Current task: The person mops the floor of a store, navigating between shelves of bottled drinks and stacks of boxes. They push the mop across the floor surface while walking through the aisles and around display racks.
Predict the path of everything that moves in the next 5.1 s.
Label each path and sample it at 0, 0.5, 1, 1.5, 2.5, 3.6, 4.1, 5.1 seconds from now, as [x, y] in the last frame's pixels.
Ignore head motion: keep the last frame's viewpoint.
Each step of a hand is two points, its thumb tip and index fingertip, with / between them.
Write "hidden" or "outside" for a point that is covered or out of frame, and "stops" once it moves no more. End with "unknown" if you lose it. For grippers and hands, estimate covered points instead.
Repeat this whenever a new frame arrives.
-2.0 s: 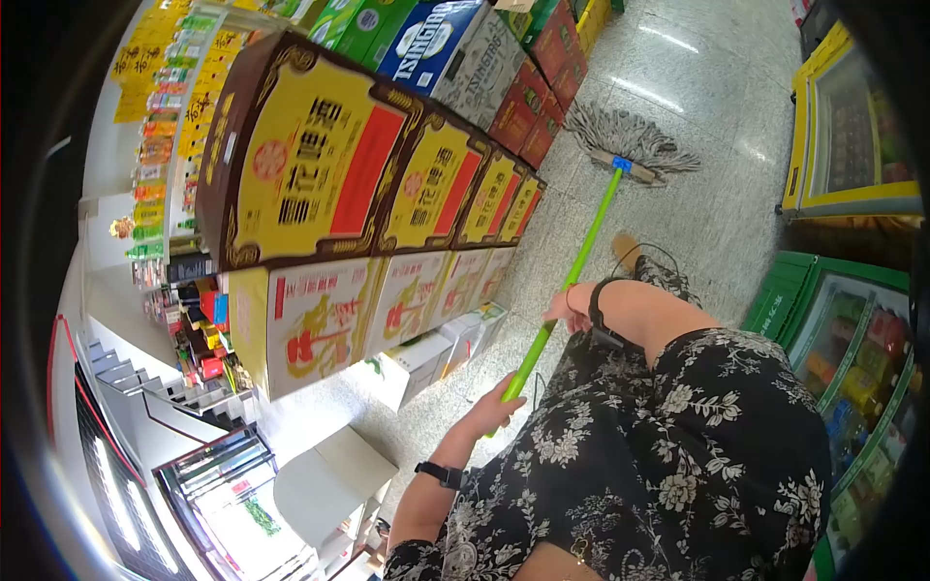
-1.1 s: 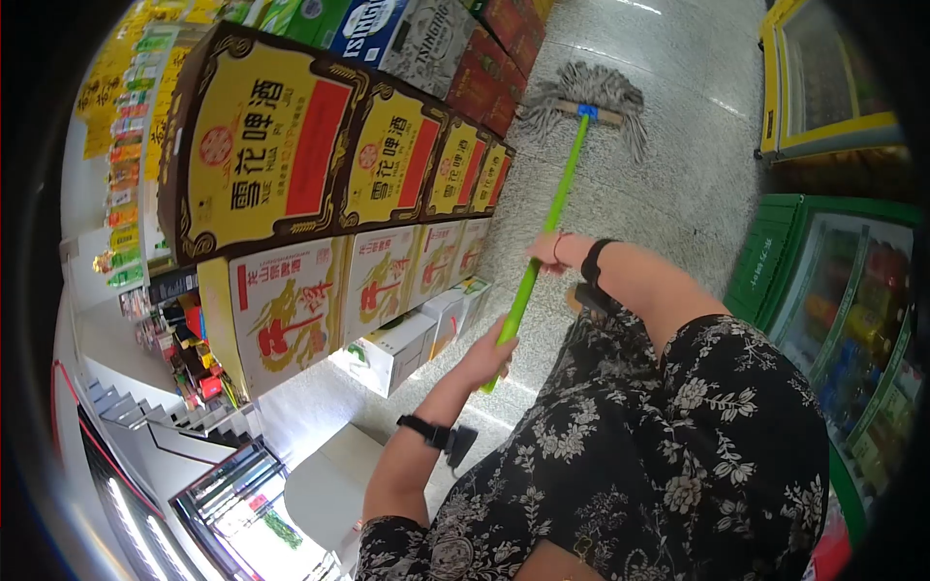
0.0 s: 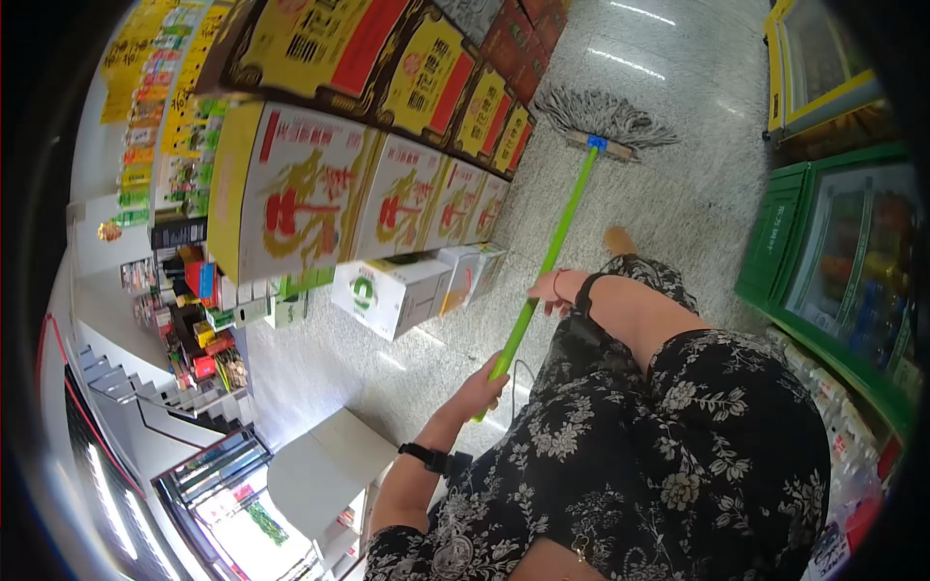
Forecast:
string mop with green handle: [573, 203] [566, 277] [648, 173] [666, 171] [580, 357] [604, 303] [515, 387] [638, 428]
left hand: [507, 380]/[502, 353] [495, 443]/[490, 414] [591, 301]/[587, 279] [617, 300]/[610, 275] [472, 471]/[473, 446] [492, 395]/[499, 364] [386, 447]/[395, 424] [544, 447]/[561, 426]
right hand: [529, 290]/[540, 301] [521, 357]/[533, 364] [605, 222]/[611, 236] [607, 239]/[616, 234] [516, 400]/[527, 409] [545, 330]/[547, 340] [442, 404]/[451, 413] [603, 401]/[597, 408]

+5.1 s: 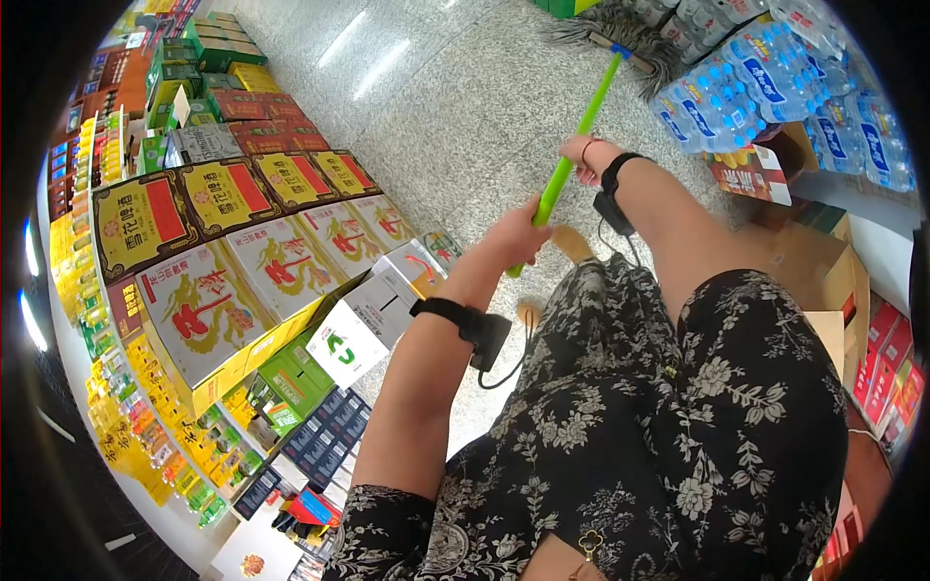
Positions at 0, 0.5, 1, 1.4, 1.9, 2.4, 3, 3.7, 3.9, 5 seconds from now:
string mop with green handle: [594, 106] [517, 280] [526, 336] [639, 315] [651, 330] [508, 437] [509, 413] [537, 383] [519, 408] [498, 440]
left hand: [552, 231]/[541, 200] [450, 437]/[443, 408] [447, 473]/[443, 446] [539, 434]/[544, 402] [554, 436]/[561, 408] [456, 534]/[450, 515] [473, 515]/[467, 494] [500, 477]/[496, 455] [475, 502]/[470, 482] [463, 515]/[460, 497]
right hand: [562, 151]/[574, 166] [476, 353]/[489, 354] [480, 382]/[500, 378] [601, 317]/[608, 322] [604, 323]/[606, 333] [480, 463]/[491, 458] [498, 422]/[506, 424] [529, 379]/[530, 386] [506, 407]/[509, 413] [493, 427]/[500, 433]

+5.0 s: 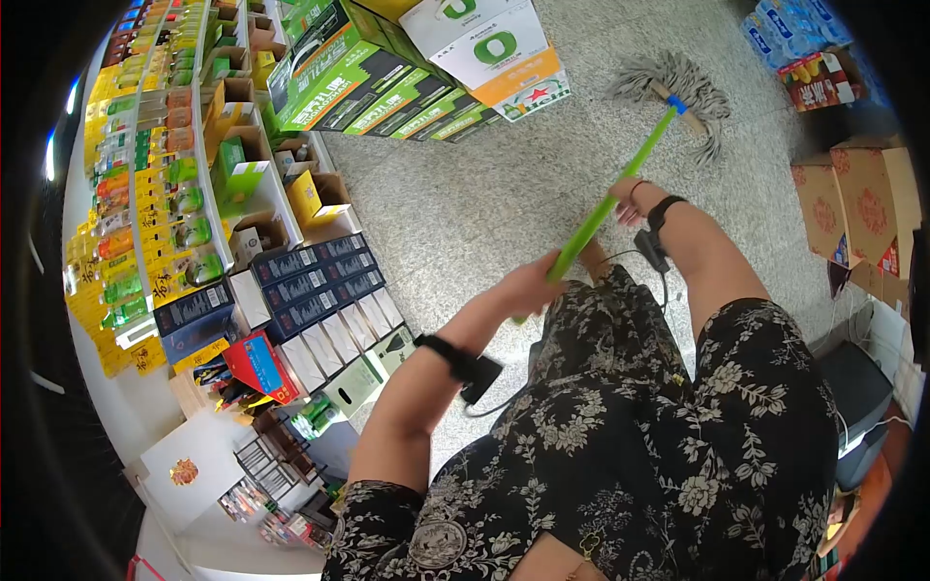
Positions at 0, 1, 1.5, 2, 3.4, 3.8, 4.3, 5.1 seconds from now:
string mop with green handle: [648, 147] [491, 349] [482, 349] [559, 271] [435, 398] [433, 343] [419, 387] [408, 450]
left hand: [565, 288]/[562, 257] [421, 479]/[418, 454] [410, 466]/[409, 441] [491, 372]/[496, 353] [403, 492]/[402, 474] [407, 430]/[412, 411] [397, 469]/[397, 450] [410, 535]/[406, 522]
right hand: [610, 191]/[615, 209] [459, 395]/[477, 405] [451, 383]/[464, 390] [548, 279]/[551, 289] [427, 423]/[444, 426] [447, 346]/[454, 354] [422, 403]/[430, 412] [417, 490]/[427, 492]

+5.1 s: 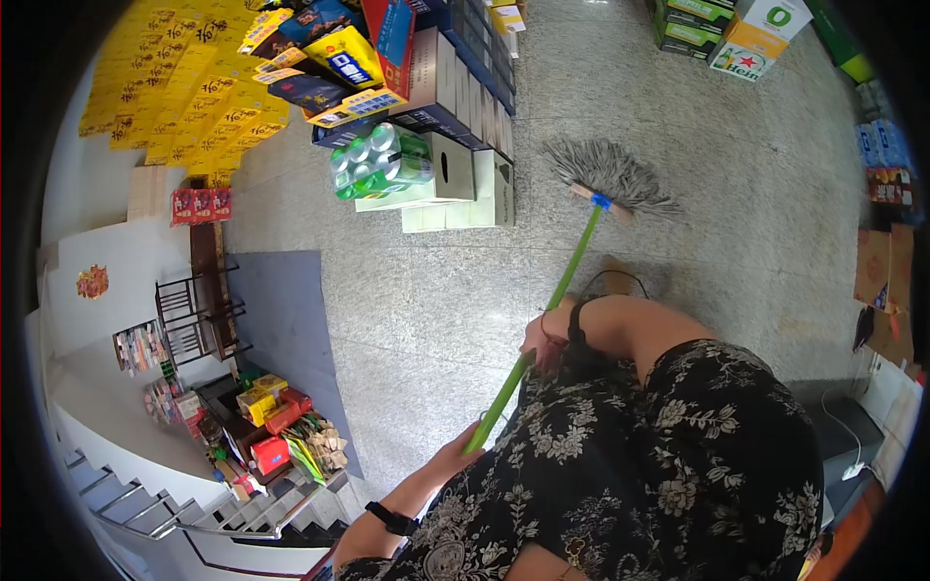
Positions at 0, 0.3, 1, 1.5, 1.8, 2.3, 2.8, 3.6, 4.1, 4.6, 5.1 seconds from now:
string mop with green handle: [577, 257] [601, 186] [611, 113] [528, 279] [516, 306] [579, 197] [556, 233] [431, 417] [477, 378] [451, 407] [396, 457]
left hand: [483, 449]/[479, 418] [529, 360]/[522, 331] [564, 244]/[557, 224] [437, 443]/[436, 416] [425, 459]/[423, 431] [500, 320]/[503, 296] [473, 355]/[478, 329] [376, 509]/[376, 490] [422, 457]/[429, 436] [395, 479]/[399, 460] [378, 546]/[377, 532]
right hand: [525, 354]/[539, 365] [552, 276]/[560, 278] [592, 178]/[591, 185] [487, 358]/[495, 360] [470, 377]/[483, 381] [545, 238]/[553, 253] [527, 274]/[533, 286] [409, 448]/[428, 449] [467, 383]/[480, 387] [435, 422]/[441, 429] [394, 497]/[409, 495]

